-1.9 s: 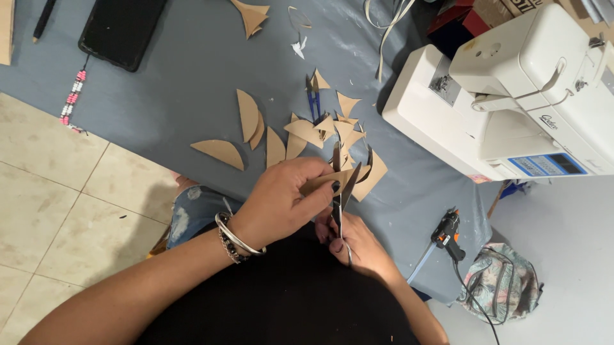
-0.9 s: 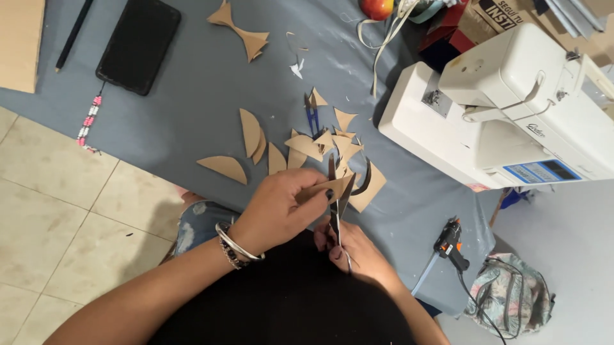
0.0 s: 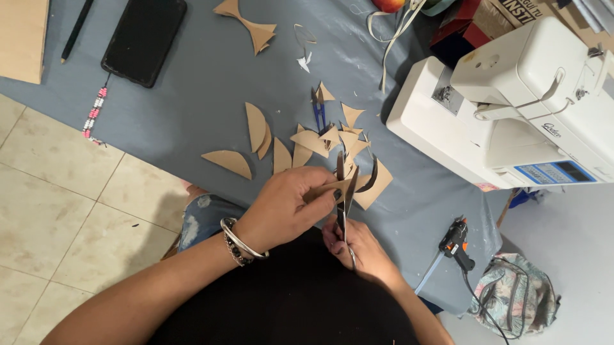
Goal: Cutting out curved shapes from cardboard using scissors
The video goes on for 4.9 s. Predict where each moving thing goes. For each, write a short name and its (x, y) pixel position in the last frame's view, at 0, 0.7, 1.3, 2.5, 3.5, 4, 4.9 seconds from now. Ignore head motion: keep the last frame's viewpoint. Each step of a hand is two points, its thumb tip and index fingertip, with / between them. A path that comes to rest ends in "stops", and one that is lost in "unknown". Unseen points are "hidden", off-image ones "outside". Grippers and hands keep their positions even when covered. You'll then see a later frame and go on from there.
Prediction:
right hand: (336, 248)/(334, 244) (340, 254)/(333, 243) (336, 248)/(333, 243) (333, 244)/(328, 243) (333, 249)/(332, 245) (331, 244)/(328, 243) (332, 249)/(320, 236)

